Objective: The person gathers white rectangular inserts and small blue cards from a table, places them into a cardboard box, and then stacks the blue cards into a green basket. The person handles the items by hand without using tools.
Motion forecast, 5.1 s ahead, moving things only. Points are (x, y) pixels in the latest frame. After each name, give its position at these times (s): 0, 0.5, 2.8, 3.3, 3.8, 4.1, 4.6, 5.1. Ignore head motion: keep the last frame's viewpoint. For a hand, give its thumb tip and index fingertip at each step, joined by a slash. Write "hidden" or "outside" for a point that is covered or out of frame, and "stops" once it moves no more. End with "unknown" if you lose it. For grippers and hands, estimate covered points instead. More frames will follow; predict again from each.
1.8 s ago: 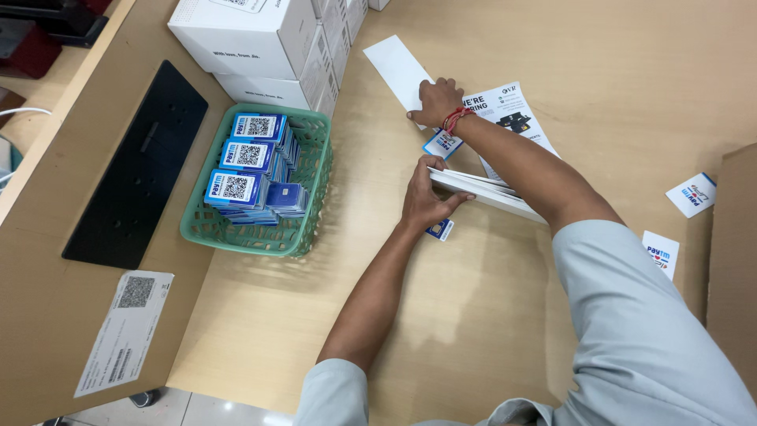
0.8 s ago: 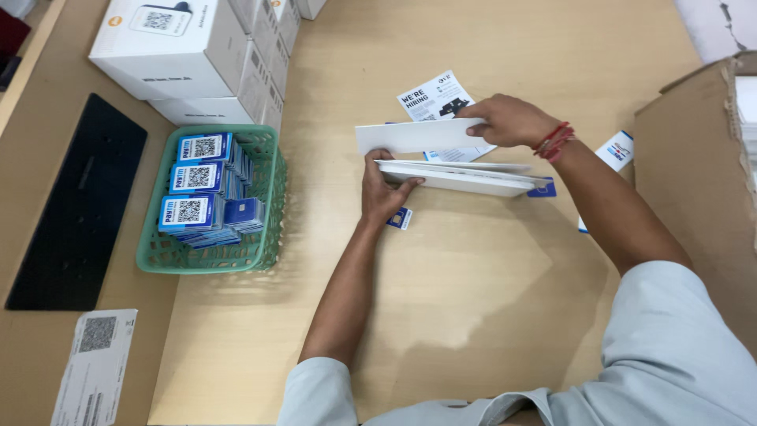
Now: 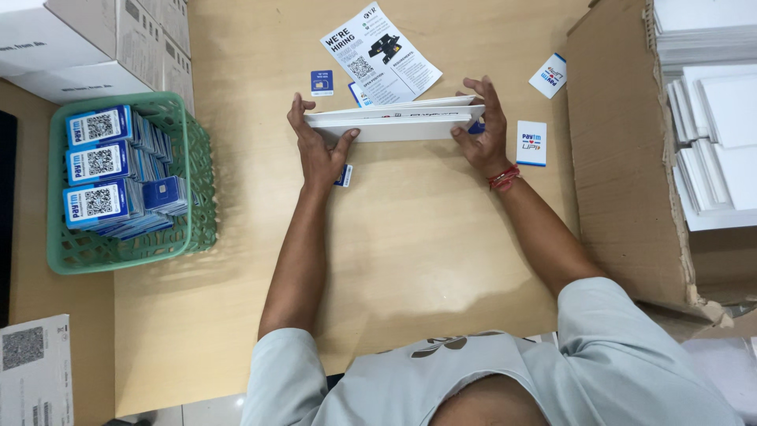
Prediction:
stack of white inserts: (394, 121) (401, 121) outside outside outside outside outside (710, 11)
small blue SIM card: (343, 175) (343, 175) (343, 175) (343, 175) (343, 175) (343, 175) (343, 175) (327, 159)
left hand: (356, 131)/(297, 94) (366, 138)/(299, 101) (709, 27)/outside (721, 26)/outside (723, 14)/outside (709, 13)/outside (449, 127)/(419, 76) (371, 167)/(318, 127)
right hand: (448, 124)/(473, 78) (432, 131)/(477, 81) unknown

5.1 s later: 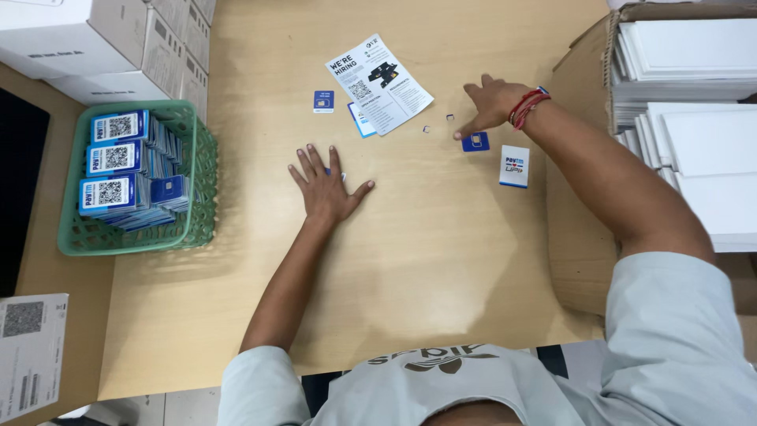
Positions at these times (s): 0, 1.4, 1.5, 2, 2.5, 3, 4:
hiring flyer: (380, 84) (370, 93) (369, 91) (370, 100) (321, 80) (298, 91) (298, 91)
small blue SIM card: (475, 142) (475, 142) (475, 142) (475, 142) (475, 142) (475, 142) (421, 159)
left hand: (375, 184)/(329, 147) (365, 152)/(343, 121) (366, 146)/(348, 117) (366, 142)/(359, 137) (324, 111)/(320, 107) (352, 160)/(329, 134) (374, 167)/(336, 144)
right hand: (462, 139)/(473, 86) (420, 159)/(433, 135) (420, 158)/(434, 135) (419, 159)/(432, 138) (420, 159)/(433, 139) (419, 158)/(431, 136) (408, 163)/(421, 133)

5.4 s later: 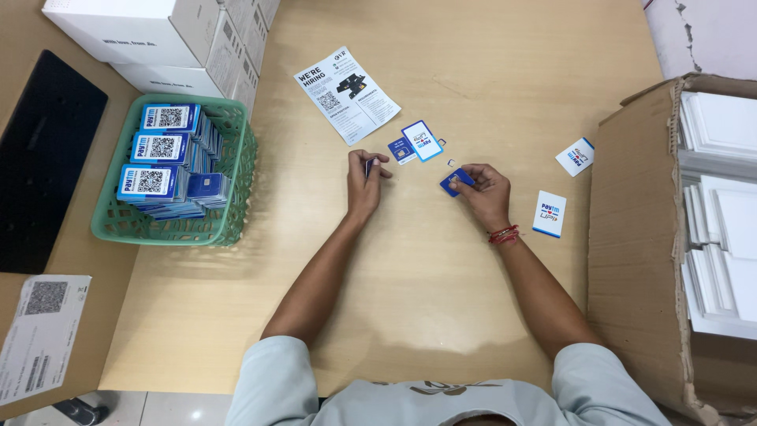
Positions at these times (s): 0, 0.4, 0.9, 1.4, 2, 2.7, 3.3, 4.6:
small blue SIM card: (368, 167) (408, 188) (414, 188) (406, 184) (403, 184) (389, 178) (403, 187) (363, 167)
small blue SIM card: (402, 149) (402, 149) (402, 149) (402, 149) (402, 149) (402, 149) (406, 162) (390, 184)
small blue SIM card: (457, 182) (434, 196) (432, 192) hidden hidden hidden hidden hidden
blue-bordered Paytm card: (422, 140) (422, 140) (422, 140) (422, 140) (422, 140) (422, 140) (422, 140) (425, 157)
left hand: (378, 159)/(375, 157) (426, 197)/(417, 179) (424, 184)/(428, 190) (415, 176)/(427, 182) (405, 170)/(424, 186) (400, 170)/(401, 172) (414, 180)/(412, 172) (361, 150)/(381, 161)
right hand: (454, 184)/(461, 170) (436, 193)/(437, 186) (439, 192)/(437, 180) (439, 187)/(441, 179) (439, 188)/(440, 181) (438, 188)/(439, 182) (441, 186)/(443, 177) (424, 170)/(432, 150)

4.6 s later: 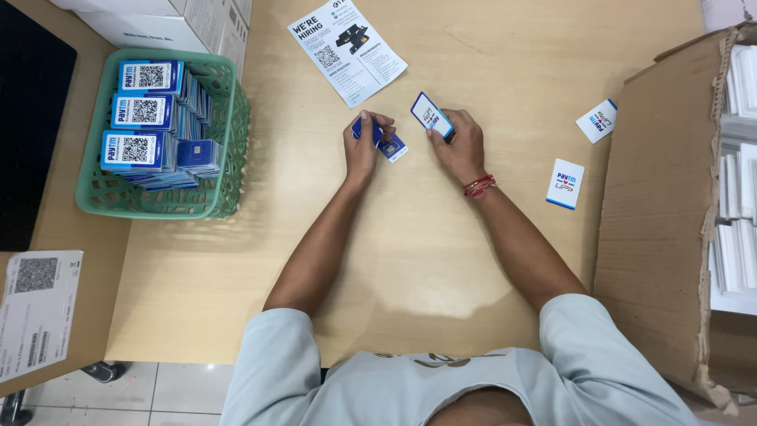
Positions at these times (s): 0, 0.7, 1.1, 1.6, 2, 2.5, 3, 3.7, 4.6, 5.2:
small blue SIM card: (364, 129) (360, 129) (364, 129) (392, 128) (405, 138) (407, 140) (424, 151) (416, 149) (426, 153) (377, 126)
small blue SIM card: (393, 147) (395, 151) (413, 136) (404, 149) hidden hidden hidden hidden hidden hidden
white Paytm QR card: (564, 183) (564, 183) (564, 183) (564, 183) (560, 170) (543, 169) (531, 165) (538, 160) (487, 168) (414, 115)
left hand: (361, 109)/(383, 121) (351, 110)/(378, 120) (373, 113)/(387, 123) (399, 124)/(414, 125) (403, 121)/(424, 132) (423, 135)/(423, 156) (437, 145)/(445, 137) (415, 130)/(425, 146) (444, 148)/(448, 147) (394, 110)/(399, 122)
right hand: (431, 131)/(440, 108) (395, 164)/(404, 150) (415, 144)/(414, 134) (464, 159)/(470, 143) (539, 178)/(572, 168) (524, 178)/(545, 162) (513, 175)/(530, 161) (525, 167)/(537, 159) (475, 180)/(486, 164) (445, 131)/(456, 111)

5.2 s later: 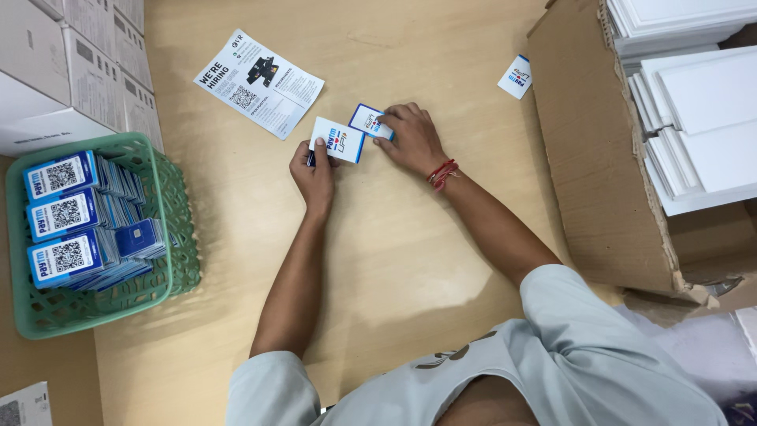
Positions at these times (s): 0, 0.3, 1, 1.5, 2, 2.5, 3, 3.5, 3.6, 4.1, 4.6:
small blue SIM card: (311, 159) (311, 157) (318, 157) (306, 157) (331, 174) (328, 161) (330, 157) (323, 157) (320, 157) (323, 161) (339, 162)
blue-bordered Paytm card: (373, 122) (375, 117) (366, 133) (339, 147) (352, 162) hidden hidden hidden hidden hidden hidden
white Paytm QR card: (338, 140) (337, 136) (341, 141) (346, 160) (358, 148) (362, 155) (366, 149) (358, 145) (353, 146) hidden hidden
white Paytm QR card: (517, 77) (517, 77) (517, 77) (517, 77) (517, 77) (517, 77) (454, 82) (406, 120) (373, 131) (354, 145) (358, 146)
left hand: (321, 138)/(331, 148) (321, 137)/(331, 142) (331, 139)/(332, 136) (322, 142)/(301, 131) (331, 147)/(339, 137) (348, 151)/(341, 135) (351, 146)/(343, 132) (337, 144)/(333, 131) (334, 144)/(330, 131) (342, 151)/(332, 134) (346, 153)/(350, 139)
right hand: (377, 141)/(380, 119) (387, 124)/(386, 121) (376, 133)/(378, 131) (367, 157)/(365, 151) (369, 146)/(369, 135) (431, 94)/(449, 69) (449, 95)/(452, 88) (391, 127)/(388, 109) (381, 138)/(369, 125) (364, 157)/(354, 124) (378, 148)/(363, 132)

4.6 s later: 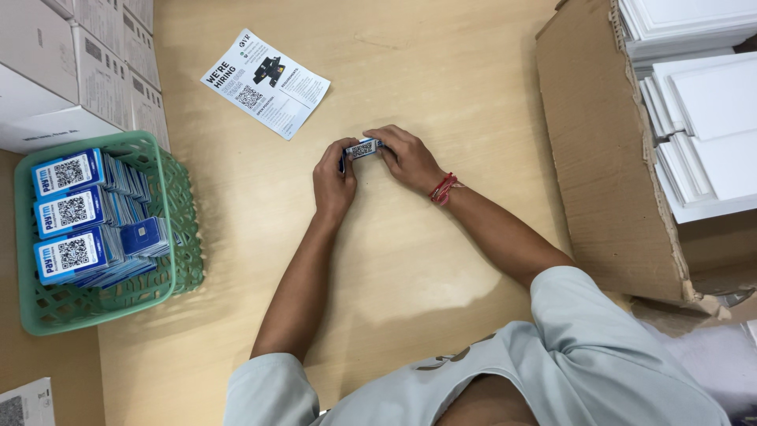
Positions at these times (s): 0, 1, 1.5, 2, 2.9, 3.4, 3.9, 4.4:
small blue SIM card: (342, 163) (379, 126) (460, 82) (327, 94) (155, 185) (57, 237) (79, 223) (100, 236)
white Paytm QR card: (362, 148) (423, 155) (543, 115) (360, 132) (22, 223) outside (24, 230) (38, 224)
left hand: (350, 154)/(354, 141) (401, 128)/(390, 88) (490, 76)/(479, 37) (347, 115)/(347, 108) (54, 269)/(36, 267) outside/(12, 250) (40, 251)/(5, 242) (26, 276)/outside
right hand: (381, 149)/(367, 133) (408, 160)/(407, 134) (500, 138)/(508, 83) (368, 142)/(350, 98) (88, 217)/(87, 193) (58, 245)/(66, 216) (81, 227)/(65, 215) (111, 225)/(107, 197)

